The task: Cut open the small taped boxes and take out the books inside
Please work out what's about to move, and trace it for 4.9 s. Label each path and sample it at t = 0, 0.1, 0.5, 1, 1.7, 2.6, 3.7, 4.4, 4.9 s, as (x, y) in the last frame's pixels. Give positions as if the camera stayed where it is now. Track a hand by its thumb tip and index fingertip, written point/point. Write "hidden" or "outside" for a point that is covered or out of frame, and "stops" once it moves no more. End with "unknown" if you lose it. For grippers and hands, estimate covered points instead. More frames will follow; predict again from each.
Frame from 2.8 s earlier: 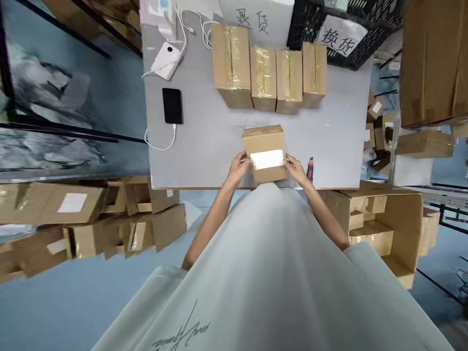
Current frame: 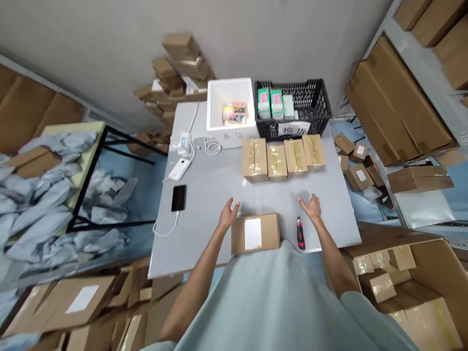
red and black utility knife: (301, 233) (301, 233) (287, 229) (288, 235) (278, 232) (234, 247) (269, 233) (321, 226) (299, 231)
left hand: (240, 201)/(236, 198) (235, 216)/(232, 216) (230, 223)/(235, 225) (234, 236)/(235, 229) (237, 246)/(232, 230) (234, 252)/(238, 235) (236, 247)/(236, 231) (244, 244)/(241, 231) (256, 234)/(243, 226)
right hand: (300, 198)/(312, 194) (295, 217)/(305, 213) (288, 219)/(290, 223) (290, 223)/(290, 226) (278, 231)/(282, 234) (234, 247)/(245, 242) (250, 236)/(257, 235) (316, 227)/(323, 228) (294, 224)/(295, 227)

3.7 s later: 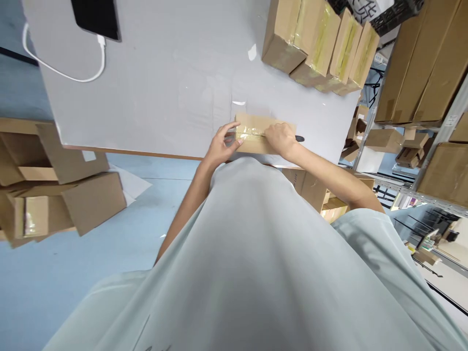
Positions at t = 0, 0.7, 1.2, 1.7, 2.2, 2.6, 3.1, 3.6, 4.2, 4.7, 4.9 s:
small cardboard box with white label: (263, 135) (267, 139) (269, 139) (254, 139) (255, 136) (255, 138) (257, 138) (256, 138) (257, 138) (256, 136) (255, 133)
red and black utility knife: (294, 137) (324, 151) (298, 151) (290, 148) (285, 137) (291, 143) (242, 148) (235, 145) (236, 162) (287, 161) (286, 157)
left hand: (244, 141)/(239, 123) (252, 141)/(244, 125) (267, 135)/(250, 121) (227, 126)/(216, 118) unknown
right hand: (261, 135)/(264, 137) (318, 152)/(321, 154) (294, 144)/(293, 147) (287, 138)/(284, 145) (278, 134)/(278, 132) (284, 139)/(283, 139) (239, 154)/(239, 142) (237, 156)/(239, 139) (241, 175)/(239, 159) (284, 165)/(288, 153) (284, 163)/(286, 151)

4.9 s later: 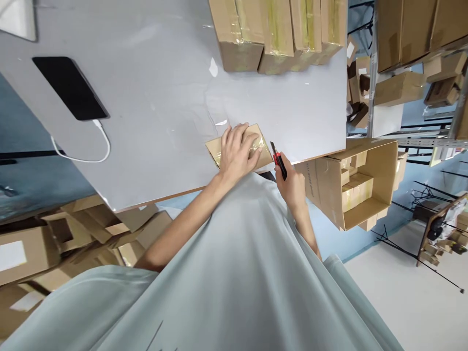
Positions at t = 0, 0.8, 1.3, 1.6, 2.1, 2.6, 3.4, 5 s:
small cardboard box with white label: (240, 148) (239, 151) (241, 154) (242, 154) (241, 153) (239, 155) (241, 155) (260, 140)
red and black utility knife: (279, 161) (269, 155) (272, 164) (274, 167) (268, 150) (268, 151) (272, 164) (295, 129)
left hand: (266, 150)/(261, 137) (259, 148)/(257, 143) (261, 150)/(260, 147) (260, 151)/(260, 147) (261, 149)/(259, 145) (259, 148)/(256, 145) (262, 149)/(260, 147) (235, 144)/(233, 141)
right hand: (278, 168)/(278, 153) (272, 165)/(270, 149) (278, 178)/(275, 160) (277, 180)/(277, 164) (273, 165)/(272, 148) (274, 164)/(270, 148) (276, 170)/(275, 163) (290, 135)/(290, 139)

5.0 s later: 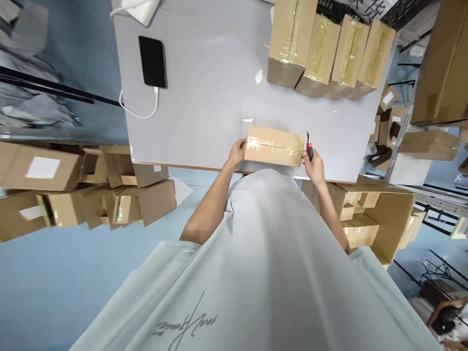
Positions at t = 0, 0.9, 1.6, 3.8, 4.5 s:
red and black utility knife: (309, 147) (263, 154) (261, 150) (297, 147) (300, 149)
left hand: (252, 143)/(252, 140) (251, 161)/(255, 141) (251, 161)/(256, 141) (259, 149)/(257, 128) (261, 150)/(263, 128)
right hand: (303, 150)/(302, 154) (260, 156)/(267, 153) (263, 151)/(266, 151) (296, 152)/(296, 141) (299, 154)/(300, 143)

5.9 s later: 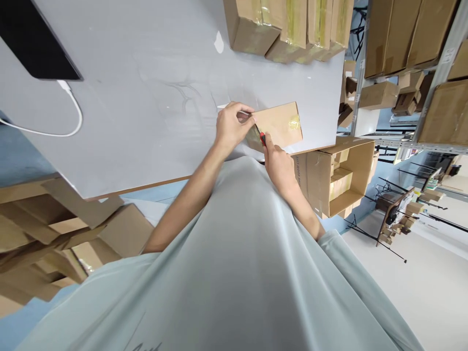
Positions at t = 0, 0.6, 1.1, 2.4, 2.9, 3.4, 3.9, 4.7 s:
small cardboard box with white label: (276, 128) (278, 130) (276, 126) (274, 128) (276, 131) (279, 131) (273, 127) (256, 133)
red and black utility knife: (263, 138) (272, 149) (286, 153) (319, 122) (321, 134) (319, 144) (314, 138) (309, 133)
left hand: (255, 117)/(255, 113) (256, 118)/(257, 116) (251, 114)/(250, 112) (294, 131)/(291, 121) (296, 134)/(294, 128) (298, 134)/(294, 128) (263, 139)/(233, 122) (254, 135)/(236, 127)
right hand: (267, 150)/(267, 134) (274, 161)/(271, 145) (281, 165)/(275, 150) (301, 143)/(297, 124) (304, 150)/(303, 133) (304, 160)/(303, 144) unknown

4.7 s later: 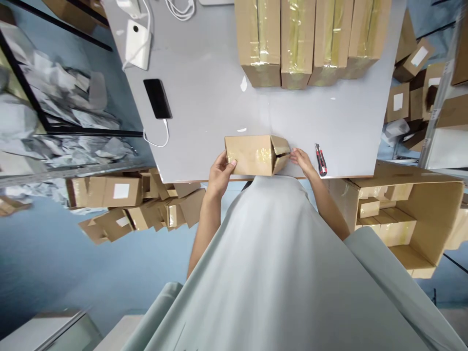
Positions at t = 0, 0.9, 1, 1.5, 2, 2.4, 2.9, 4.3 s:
small cardboard box with white label: (256, 155) (256, 144) (253, 145) (250, 145) (254, 146) (253, 147) (253, 145) (238, 161)
book in translucent white wrapping: hidden hidden hidden (248, 145) (248, 145) (248, 145) (248, 145) (226, 132)
left hand: (236, 160)/(234, 149) (230, 144)/(228, 138) (223, 144)/(220, 133) (247, 160)/(252, 149) (246, 172)/(257, 169) (256, 169)/(257, 159) (236, 163)/(231, 152) (232, 153)/(218, 135)
right hand: (294, 148)/(290, 150) (283, 149)/(289, 139) (279, 148)/(285, 134) (266, 138)/(268, 128) (268, 112)/(273, 111) (261, 136)/(258, 137) (284, 158)/(285, 159) (272, 159)/(276, 161)

